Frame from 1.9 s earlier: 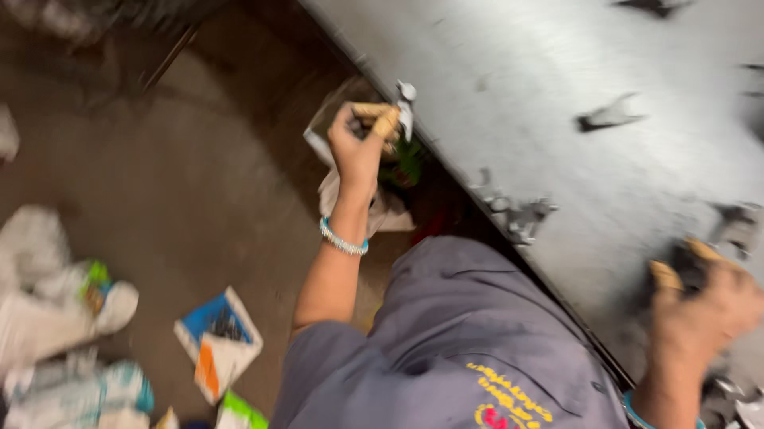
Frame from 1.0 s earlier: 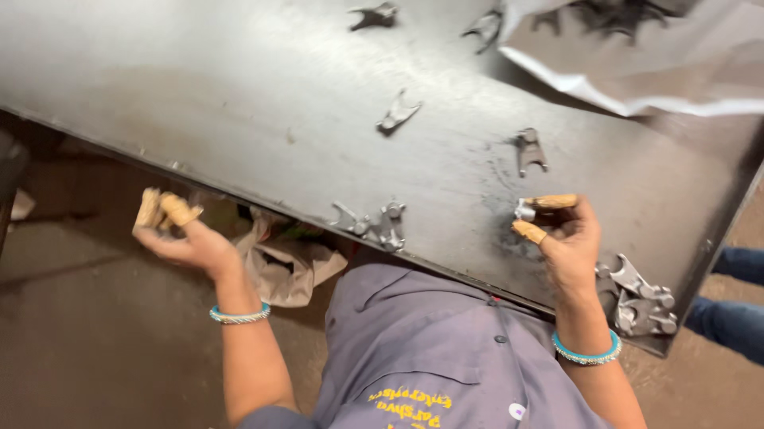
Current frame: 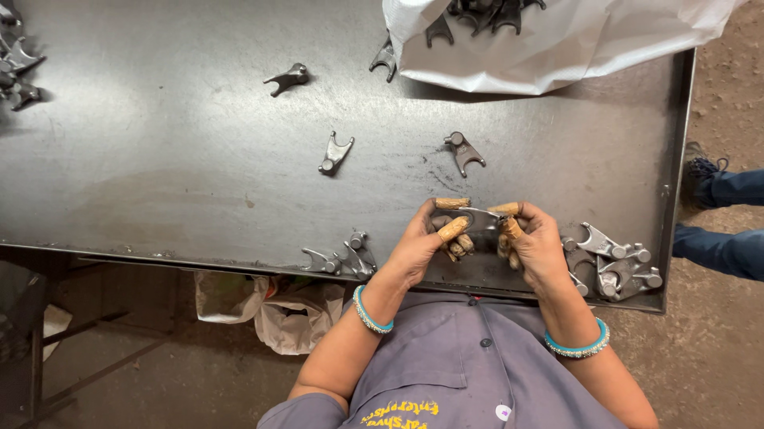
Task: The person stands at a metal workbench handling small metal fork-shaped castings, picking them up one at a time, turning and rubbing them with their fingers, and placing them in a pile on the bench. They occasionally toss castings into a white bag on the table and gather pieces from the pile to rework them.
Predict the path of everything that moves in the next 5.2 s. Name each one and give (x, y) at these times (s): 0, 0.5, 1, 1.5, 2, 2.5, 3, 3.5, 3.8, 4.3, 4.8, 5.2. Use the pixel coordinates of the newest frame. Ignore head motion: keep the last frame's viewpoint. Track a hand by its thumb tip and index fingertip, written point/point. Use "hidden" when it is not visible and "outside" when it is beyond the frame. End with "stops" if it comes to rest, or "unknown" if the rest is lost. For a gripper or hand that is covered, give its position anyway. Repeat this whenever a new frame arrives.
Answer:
metal fork casting: (479, 223) (462, 206) (329, 234) (306, 231) stops
metal fork casting: (463, 153) (463, 153) (463, 153) (459, 148) (476, 177) (514, 222) (507, 232) (503, 235) (505, 234) (370, 223) (330, 228) (330, 228)
metal fork casting: (335, 154) (335, 154) (335, 154) (335, 154) (341, 155) (442, 194) (442, 194) (462, 210) (476, 210) (480, 207) (495, 219) (504, 230)
metal fork casting: (288, 79) (288, 79) (288, 79) (288, 79) (326, 138) (417, 170) (417, 170) (475, 190) (492, 188) stops
metal fork casting: (384, 57) (384, 57) (384, 57) (384, 57) (384, 57) (384, 57) (396, 110) (451, 188) (460, 189) stops
left hand: (460, 226)/(461, 206) (444, 203)/(444, 190) (337, 228)/(336, 222) (321, 175)/(260, 104) (341, 181)/(333, 123) (418, 120)/(384, 44) (413, 125)/(402, 97) (465, 223)/(450, 167) (469, 218)/(460, 196) (355, 219)/(353, 214) (320, 205)/(305, 205) (475, 236)/(474, 210)
right hand: (502, 217)/(494, 215) (482, 204)/(487, 205) (438, 198)/(447, 170) (449, 163)/(443, 140) (478, 184)/(474, 173) (516, 233)/(519, 211) (526, 243)/(531, 212) (522, 245)/(526, 214) (523, 242)/(529, 215) (472, 228)/(487, 198) (495, 230)/(511, 213) (527, 225)/(520, 202)

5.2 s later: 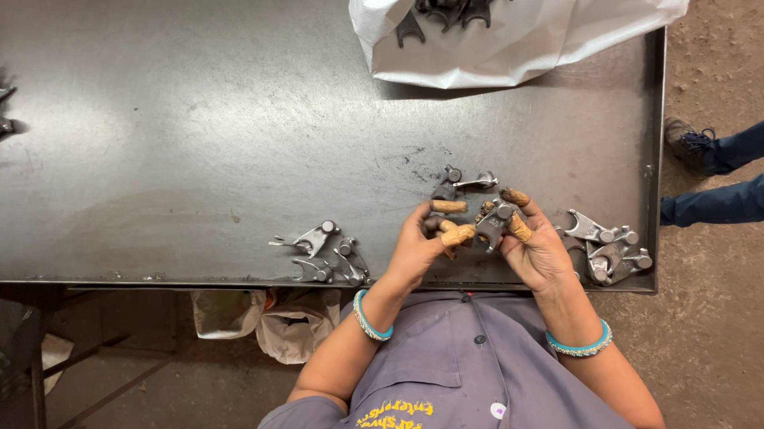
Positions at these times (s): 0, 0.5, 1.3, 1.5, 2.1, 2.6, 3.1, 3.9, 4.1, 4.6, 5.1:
metal fork casting: (493, 223) (471, 223) (421, 204) (426, 204) (369, 228) (246, 254) (230, 243) (285, 216) (334, 207) (416, 212) (427, 213)
metal fork casting: (477, 182) (477, 182) (478, 204) (487, 215) (402, 232) (285, 252) (282, 243) stops
metal fork casting: (446, 186) (446, 186) (446, 186) (446, 186) (446, 186) (448, 193) (463, 213) (487, 206) (489, 208) (489, 209) (482, 214)
left hand: (464, 232)/(461, 206) (439, 201)/(466, 210) (442, 210)/(429, 180) (439, 206)/(427, 175) (395, 224)/(387, 225) (267, 245)/(259, 245) (259, 242)/(247, 240) (319, 209)/(308, 214) (368, 206)/(353, 209) (437, 206)/(442, 211) (449, 211)/(443, 208)
right hand: (515, 215)/(507, 193) (479, 237)/(491, 218) (502, 215)/(506, 188) (510, 231)/(513, 199) (449, 233)/(454, 195) (453, 209)/(456, 177) (469, 228)/(493, 199) (525, 207)/(500, 204) (524, 209)/(503, 206) (526, 209)/(500, 208) (522, 219)/(494, 213)

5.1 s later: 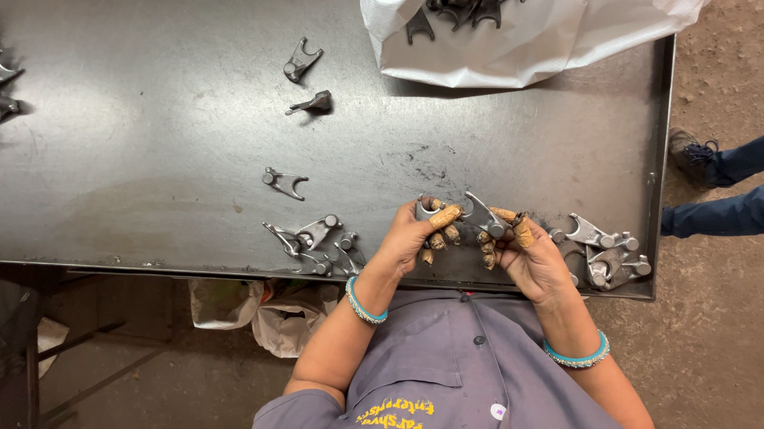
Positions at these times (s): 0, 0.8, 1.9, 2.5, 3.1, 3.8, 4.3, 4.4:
metal fork casting: (429, 213) (380, 213) (174, 275) (305, 148) (290, 175) (292, 159) (386, 183) (387, 194)
metal fork casting: (483, 217) (439, 204) hidden hidden hidden hidden hidden hidden
metal fork casting: (284, 182) (284, 182) (284, 182) (284, 182) (284, 182) (345, 134) (403, 154) (403, 154)
metal fork casting: (312, 104) (312, 104) (312, 104) (312, 104) (312, 104) (393, 99) (437, 110) (437, 110)
metal fork casting: (301, 60) (301, 60) (301, 60) (301, 85) (410, 180) stops
left hand: (451, 212)/(445, 209) (406, 208)/(400, 208) (208, 246)/(155, 245) (324, 163)/(287, 138) (325, 177)/(292, 165) (312, 173)/(288, 163) (411, 184)/(412, 171) (407, 189)/(404, 173)
right hand: (523, 224)/(496, 216) (462, 208)/(447, 198) (380, 189)/(378, 173) (322, 121)/(289, 66) (422, 138)/(400, 124) (349, 138)/(334, 128) (444, 176)/(438, 140) (437, 192)/(427, 164)

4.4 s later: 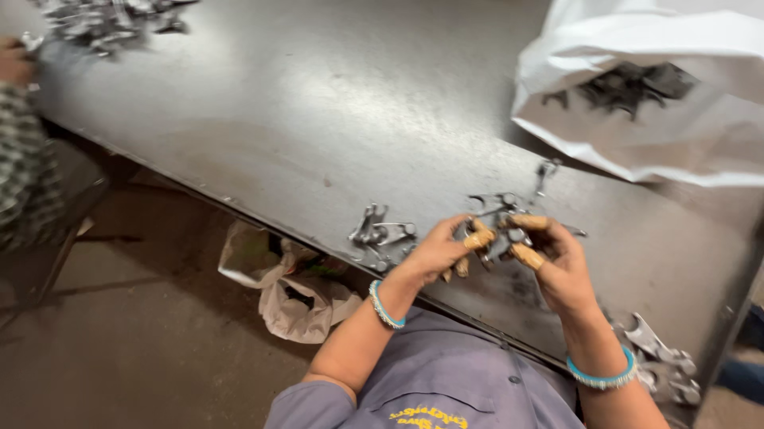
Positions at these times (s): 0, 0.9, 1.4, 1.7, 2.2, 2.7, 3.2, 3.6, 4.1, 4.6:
metal fork casting: (466, 231) outside (374, 176) (452, 217) (404, 206) (405, 210) (438, 218) (451, 224) (464, 235) (471, 242)
metal fork casting: (495, 203) (495, 203) (495, 203) (495, 203) (495, 203) (443, 243) hidden hidden hidden hidden
metal fork casting: (499, 229) (499, 229) (499, 229) (505, 234) (432, 261) (429, 272) hidden hidden hidden hidden
metal fork casting: hidden hidden (529, 227) (529, 227) (529, 227) (529, 227) (510, 265) (513, 265) (524, 281) (547, 285)
left hand: (489, 235)/(487, 219) outside (404, 175)/(406, 160) (479, 225)/(470, 195) (436, 204)/(425, 172) (434, 209)/(428, 182) (463, 224)/(459, 200) (476, 227)/(475, 212) (488, 241)/(486, 228) (497, 248)/(498, 234)
right hand: (517, 249)/(517, 220) (527, 246)/(520, 217) (532, 267)/(542, 245) (497, 252)/(514, 224) (443, 261)/(442, 235) (447, 253)/(446, 234) (510, 283)/(520, 262) (506, 280)/(527, 258) (518, 297)/(554, 283) (575, 289)/(556, 294)

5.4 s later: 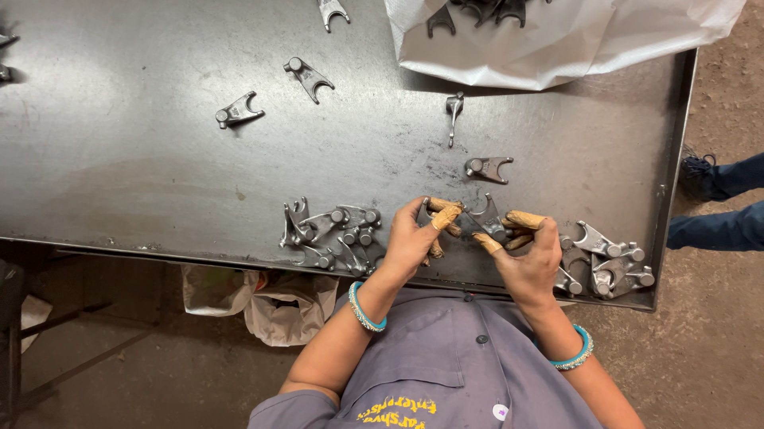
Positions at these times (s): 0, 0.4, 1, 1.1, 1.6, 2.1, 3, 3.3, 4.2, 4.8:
metal fork casting: (427, 214) (432, 216) (298, 231) (294, 228) (368, 207) (433, 217) (418, 202) (420, 154) hidden hidden
metal fork casting: (454, 116) (454, 116) (454, 116) (454, 116) (454, 116) (454, 116) (454, 116) (454, 116) (451, 118) (452, 151)
metal fork casting: (485, 222) (478, 226) (331, 231) (335, 233) hidden hidden hidden hidden hidden hidden
metal fork casting: (487, 168) (487, 168) (480, 172) (482, 180) (488, 220) (482, 222) (484, 210) (488, 206) (396, 217) (396, 217)
metal fork casting: (308, 79) (308, 79) (308, 79) (308, 79) (308, 79) (308, 79) (308, 79) (308, 79) (308, 79) (405, 100)
left hand: (450, 215)/(448, 210) (455, 217)/(456, 213) (324, 233)/(325, 229) (319, 226)/(318, 224) (394, 203)/(398, 194) (454, 214)/(456, 220) (433, 190)/(443, 208) (439, 139)/(449, 149) (261, 125)/(196, 82) (407, 132)/(399, 62)
right hand: (485, 237)/(519, 219) (474, 238)/(508, 217) (477, 184)/(476, 165) (480, 193)/(486, 170) (515, 227)/(521, 194) (506, 225)/(500, 199) (499, 225)/(495, 209) (500, 223)/(498, 212) (468, 132)/(445, 109) (465, 159)/(457, 141)

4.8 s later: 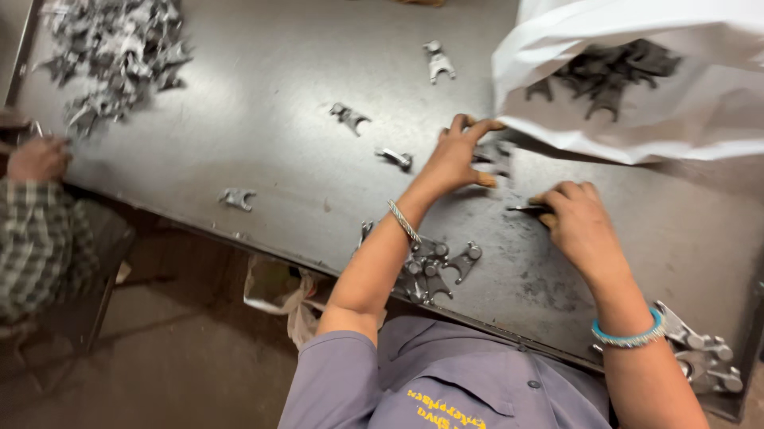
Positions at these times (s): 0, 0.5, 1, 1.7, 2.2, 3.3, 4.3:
metal fork casting: (529, 209) (541, 210) (553, 213) stops
metal fork casting: (395, 158) (395, 158) (406, 158) (534, 257) (554, 280) (557, 274) hidden
metal fork casting: (492, 155) (508, 164) (508, 164) (508, 164) (526, 189) stops
metal fork casting: (439, 62) (439, 62) (439, 62) (456, 98) (499, 187) (507, 198) (507, 198)
metal fork casting: (236, 199) (233, 198) (346, 113) (454, 142) (497, 219) (512, 235) (512, 235)
metal fork casting: (349, 117) (349, 117) (359, 116) (485, 140) (545, 188) (554, 186) (554, 186)
left hand: (486, 183)/(491, 120) (266, 202)/(205, 173) (369, 141)/(355, 85) (465, 135)/(474, 75) (501, 235)/(515, 168) (460, 237)/(454, 215) (382, 291)/(364, 220)
right hand: (540, 219)/(535, 200) (511, 207)/(513, 180) (417, 180)/(407, 169) (538, 281)/(561, 254) (556, 305)/(581, 280) (605, 282)/(566, 273) (453, 310)/(455, 241)

